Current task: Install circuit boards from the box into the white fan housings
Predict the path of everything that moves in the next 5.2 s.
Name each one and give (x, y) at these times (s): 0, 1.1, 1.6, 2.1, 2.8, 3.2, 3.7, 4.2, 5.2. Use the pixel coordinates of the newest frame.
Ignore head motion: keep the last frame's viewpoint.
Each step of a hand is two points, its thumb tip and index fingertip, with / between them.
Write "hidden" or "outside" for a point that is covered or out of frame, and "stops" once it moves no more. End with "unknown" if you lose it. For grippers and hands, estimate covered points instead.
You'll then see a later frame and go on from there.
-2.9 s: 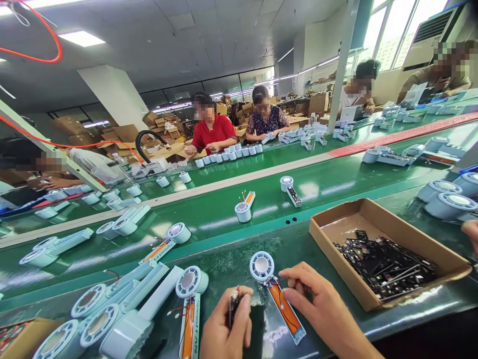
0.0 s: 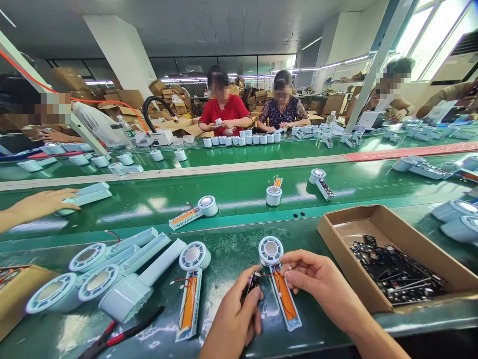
black circuit board: (252, 286) (251, 287) (247, 294) (251, 292) (257, 289) stops
left hand: (261, 285)/(260, 269) (255, 284)/(260, 274) (260, 284)/(263, 297) unknown
right hand: (285, 272)/(280, 265) (268, 276)/(263, 289) (266, 288)/(262, 295) (263, 284)/(264, 294) (260, 280)/(262, 295) (297, 296)/(285, 301) (281, 288)/(270, 293) (271, 279)/(266, 287) (270, 282)/(264, 289)

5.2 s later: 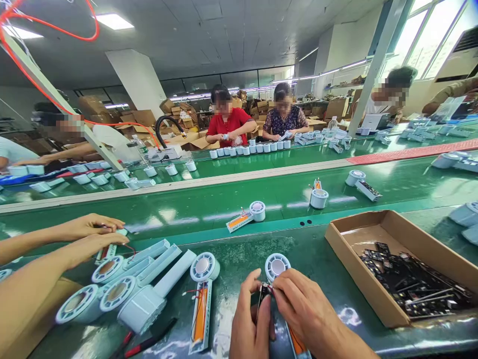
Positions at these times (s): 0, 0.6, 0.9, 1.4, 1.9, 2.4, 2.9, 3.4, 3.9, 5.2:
white fan housing: (284, 289) (284, 289) (284, 289) (284, 289) (284, 289) (285, 300) (287, 302) (287, 299) (281, 290) (288, 291)
black circuit board: (264, 298) (269, 291) (271, 293) (267, 297) (261, 303) (311, 283) (312, 298) (304, 298) (299, 305) (297, 313)
left hand: (265, 294)/(262, 277) (264, 304)/(269, 277) (267, 302)/(268, 274) (265, 311)/(272, 275) (251, 308)/(251, 269) (288, 296)/(283, 261) (284, 289)/(278, 260) (277, 289)/(277, 253) (274, 292)/(270, 256) (286, 287)/(277, 252)
right hand: (279, 292)/(273, 300) (273, 299)/(277, 311) (275, 295)/(276, 307) (277, 293)/(273, 303) (282, 295)/(265, 285) (303, 286)/(309, 283) (315, 313)/(290, 292) (297, 296)/(292, 307) (295, 304)/(290, 291) (302, 337)/(299, 333)

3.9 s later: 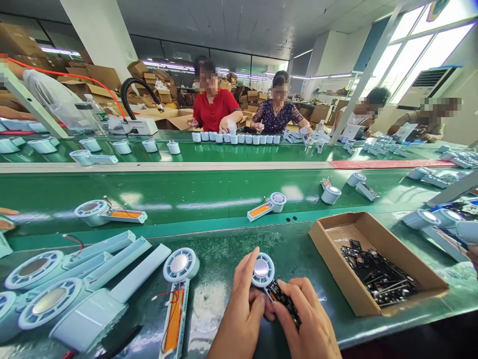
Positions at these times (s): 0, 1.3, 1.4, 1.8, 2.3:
black circuit board: (285, 302) (284, 311) (284, 311) (284, 315) (287, 319)
left hand: (261, 291)/(258, 253) (273, 285)/(266, 249) stops
right hand: (280, 302)/(275, 288) (288, 336)/(283, 331) (288, 337)/(284, 332) (291, 336)/(284, 331) (281, 303)/(279, 313)

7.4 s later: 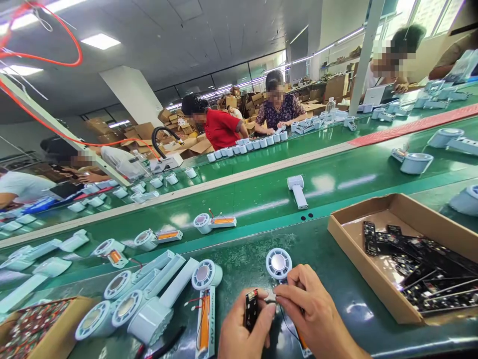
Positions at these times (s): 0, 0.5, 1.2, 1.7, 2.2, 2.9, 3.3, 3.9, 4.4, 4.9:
black circuit board: (251, 309) (251, 295) (266, 302) (268, 293) (269, 298) (267, 300) (266, 300) (265, 300) (260, 306) (266, 309)
left hand: (273, 300)/(266, 298) (270, 286)/(268, 311) (274, 296)/(273, 286) (265, 304)/(262, 284) (270, 305)/(272, 287) (273, 296)/(271, 282) unknown
right hand: (285, 292)/(274, 296) (282, 295)/(274, 303) (279, 288)/(274, 300) (276, 289)/(280, 307) (274, 293)/(280, 312) (295, 291)/(285, 299) (278, 299)/(281, 314) (279, 292)/(274, 304) (278, 296)/(274, 307) (275, 293)/(269, 303)

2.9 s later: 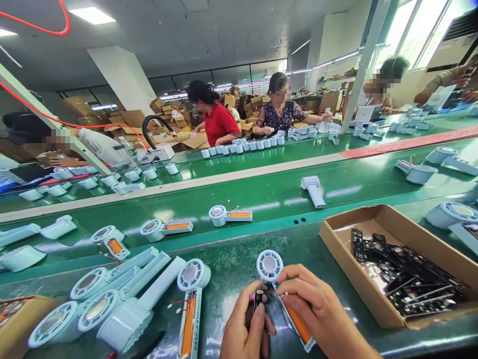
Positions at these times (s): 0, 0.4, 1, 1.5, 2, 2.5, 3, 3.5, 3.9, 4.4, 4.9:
black circuit board: (257, 303) (256, 303) (256, 303) (250, 310) (255, 313) (259, 314) (254, 309) (255, 307) (256, 305) (258, 300) hidden
right hand: (287, 294)/(277, 302) (270, 303)/(271, 318) (271, 295)/(265, 308) (270, 299)/(265, 310) (267, 296)/(260, 307) (269, 297)/(264, 305) (287, 302)/(276, 304) (271, 291)/(266, 300) (270, 293)/(263, 299) (271, 293)/(263, 301) (270, 287)/(266, 300)

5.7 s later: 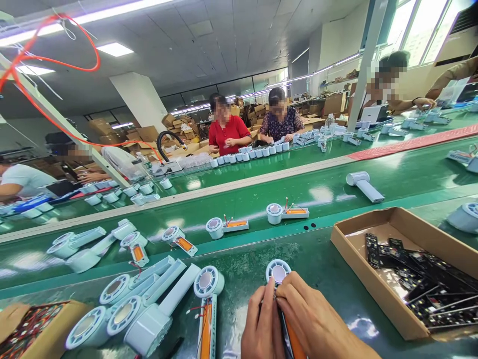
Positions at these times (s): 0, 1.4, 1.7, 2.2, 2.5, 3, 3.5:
white fan housing: (285, 301) (285, 301) (285, 301) (290, 317) stops
black circuit board: hidden hidden hidden (303, 273) (322, 290) (320, 310) (312, 317)
left hand: (268, 310)/(271, 283) (272, 321)/(278, 285) (265, 323)/(269, 283) (279, 291)/(284, 264) (286, 296)/(291, 270) (291, 300)/(289, 271) (285, 302)/(285, 266)
right hand: (283, 299)/(278, 311) (285, 301)/(277, 317) (289, 302)/(276, 309) (299, 283)/(289, 255) (312, 295)/(325, 282) (315, 303)/(317, 308) (317, 328)/(302, 314)

